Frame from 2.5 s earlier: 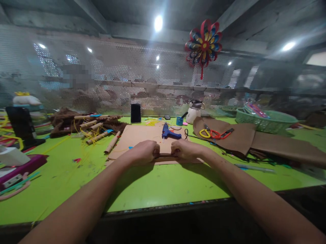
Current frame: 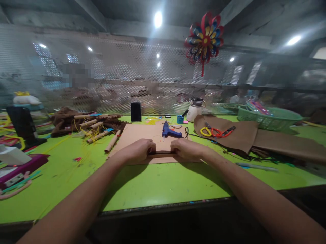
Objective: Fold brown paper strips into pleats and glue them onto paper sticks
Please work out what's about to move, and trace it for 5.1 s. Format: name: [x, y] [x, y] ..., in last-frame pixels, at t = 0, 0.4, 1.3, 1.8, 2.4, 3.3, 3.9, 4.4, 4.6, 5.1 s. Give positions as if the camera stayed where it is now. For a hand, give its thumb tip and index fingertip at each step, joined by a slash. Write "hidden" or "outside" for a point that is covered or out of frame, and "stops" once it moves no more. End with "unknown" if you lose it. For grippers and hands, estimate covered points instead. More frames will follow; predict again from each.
pleated brown paper strip: [162, 155] [161, 155] [155, 155] [158, 149] [161, 142] [162, 139] [163, 142] stops
left hand: [150, 156]/[153, 156] [151, 157]/[153, 158] [161, 149]/[160, 156] [164, 148]/[165, 153] [165, 145]/[167, 143] [160, 140]/[163, 140] [161, 142]/[161, 143] [158, 143]/[156, 146] [157, 144]/[156, 146] [155, 143]/[152, 145]
right hand: [178, 152]/[174, 155] [174, 157]/[175, 157] [168, 147]/[166, 147] [167, 145]/[163, 140] [168, 140]/[166, 139] [169, 141]/[166, 139] [170, 140]/[169, 141] [173, 137]/[174, 140] [174, 136]/[174, 139] [171, 138]/[171, 140]

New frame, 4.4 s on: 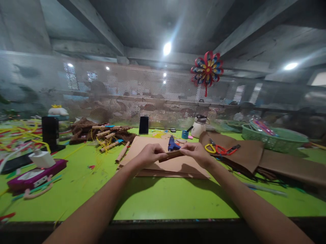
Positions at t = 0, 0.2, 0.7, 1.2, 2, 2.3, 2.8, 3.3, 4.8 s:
pleated brown paper strip: [172, 155] [172, 155] [169, 155] [171, 151] [177, 158] [177, 153] [181, 161] [177, 167] [167, 168]
left hand: [167, 156]/[165, 158] [167, 156]/[165, 159] [164, 155]/[161, 158] [162, 153]/[158, 158] [163, 160]/[160, 164] [165, 155]/[162, 159] [169, 166]/[168, 170] [175, 171]/[179, 178] [169, 166]/[167, 167]
right hand: [182, 151]/[182, 154] [182, 150]/[182, 153] [179, 151]/[179, 154] [187, 144]/[179, 144] [186, 159]/[180, 151] [187, 154]/[181, 147] [188, 164]/[180, 154] [182, 163]/[177, 162] [170, 167]/[171, 169]

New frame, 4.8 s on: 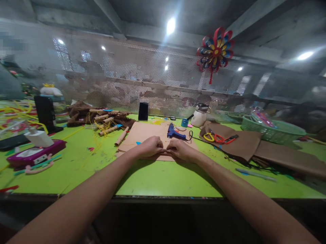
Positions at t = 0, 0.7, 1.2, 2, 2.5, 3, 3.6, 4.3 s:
left hand: [166, 151]/[164, 152] [167, 152]/[166, 152] [162, 151]/[164, 153] [167, 152]/[164, 152] [162, 153]/[163, 154] [162, 154]/[165, 156] [149, 150]/[160, 144] unknown
right hand: [168, 152]/[168, 154] [169, 153]/[170, 154] [176, 153]/[175, 155] [171, 152]/[174, 154] [175, 154]/[175, 154] [174, 156]/[175, 155] [179, 153]/[173, 154] [177, 153]/[172, 154]

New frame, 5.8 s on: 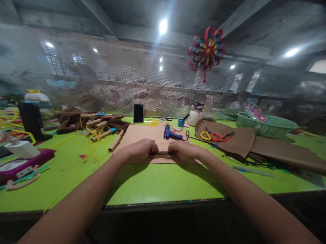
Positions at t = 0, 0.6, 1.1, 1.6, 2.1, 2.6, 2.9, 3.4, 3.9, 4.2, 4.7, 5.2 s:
pleated brown paper strip: [162, 155] [163, 155] [156, 153] [158, 152] [163, 146] [165, 143] [165, 142] [165, 147] [165, 152] [166, 154] [167, 155] [167, 152]
left hand: [152, 155]/[156, 156] [154, 154]/[156, 156] [162, 146]/[157, 153] [165, 148]/[160, 155] [167, 146]/[163, 153] [166, 144]/[165, 146] [165, 144]/[163, 146] [163, 147]/[162, 149] [161, 152]/[163, 152] [166, 151]/[163, 152] [165, 154]/[163, 156] [163, 153]/[156, 158]
right hand: [175, 157]/[171, 156] [174, 153]/[170, 153] [170, 148]/[168, 149] [170, 148]/[165, 148] [169, 143]/[166, 145] [170, 140]/[171, 145] [171, 142]/[172, 145] [170, 146]/[169, 147] [170, 150]/[169, 153] [169, 149]/[171, 153] [170, 153]/[172, 157] [175, 149]/[178, 154]

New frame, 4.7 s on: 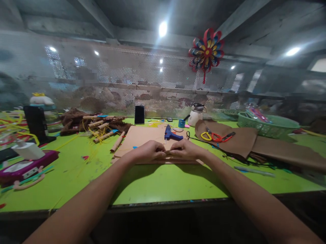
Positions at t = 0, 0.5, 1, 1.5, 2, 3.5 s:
pleated brown paper strip: [168, 155] [168, 152] [170, 151] [170, 152] [173, 159] [165, 157]
left hand: [166, 155]/[164, 157] [164, 153]/[158, 158] [169, 151]/[169, 152] [168, 154]/[173, 157] [166, 148]/[170, 149] [163, 155]/[164, 158]
right hand: [171, 154]/[173, 157] [175, 149]/[179, 154] [174, 148]/[177, 154] [181, 153]/[169, 145] [173, 150]/[169, 150] [169, 156]/[167, 156]

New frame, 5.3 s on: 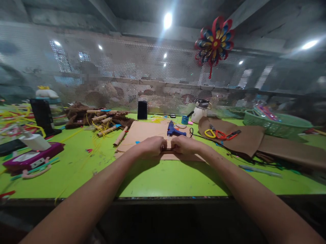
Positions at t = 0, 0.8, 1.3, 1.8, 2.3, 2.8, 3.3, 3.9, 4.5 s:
left hand: [163, 154]/[164, 154] [168, 152]/[164, 153] [163, 153]/[163, 152] [165, 153]/[163, 152] [164, 153]/[163, 153] [161, 154]/[163, 152] [168, 153]/[163, 154] [160, 154]/[163, 154] [155, 152]/[157, 154]
right hand: [176, 151]/[174, 151] [175, 150]/[175, 151] [182, 150]/[176, 153] [177, 152]/[176, 153] [180, 154]/[178, 154] [183, 148]/[175, 150] [174, 154]/[174, 153] [179, 156]/[178, 155] [179, 156]/[178, 155]

